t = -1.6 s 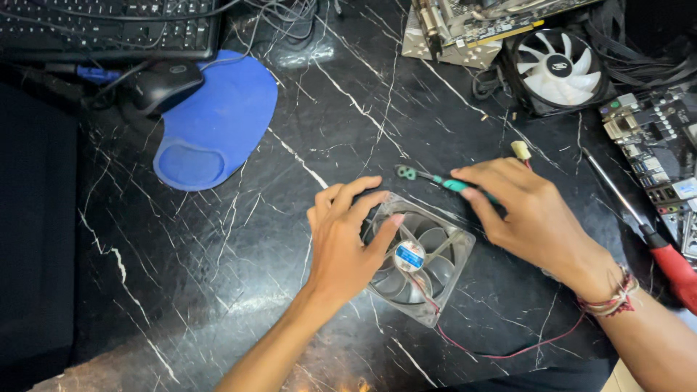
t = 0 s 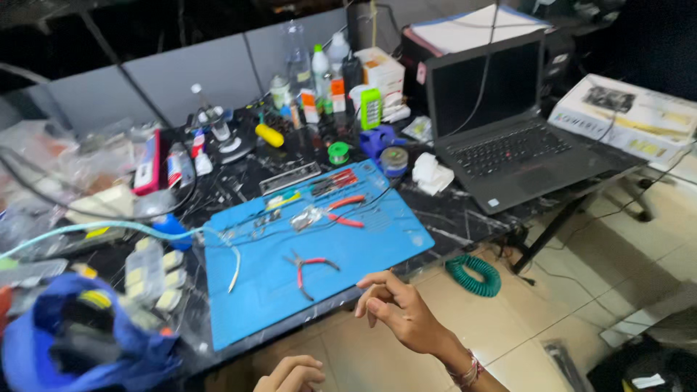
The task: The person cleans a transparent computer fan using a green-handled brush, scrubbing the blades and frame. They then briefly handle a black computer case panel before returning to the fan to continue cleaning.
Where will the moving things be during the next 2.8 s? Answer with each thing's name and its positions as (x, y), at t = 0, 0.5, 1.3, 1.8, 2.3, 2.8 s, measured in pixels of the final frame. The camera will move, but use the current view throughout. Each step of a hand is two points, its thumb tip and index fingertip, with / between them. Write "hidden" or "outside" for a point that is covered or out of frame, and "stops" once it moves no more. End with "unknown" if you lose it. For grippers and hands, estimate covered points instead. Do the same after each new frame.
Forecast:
crumpled white tissue: (432, 173) (425, 166) (418, 167) (415, 180) (419, 175) (416, 181)
right hand: (369, 308)/(357, 297) (424, 196)/(423, 180) (426, 200)/(424, 200) (434, 195)/(428, 199) (432, 203)/(426, 177) (422, 208)/(419, 190)

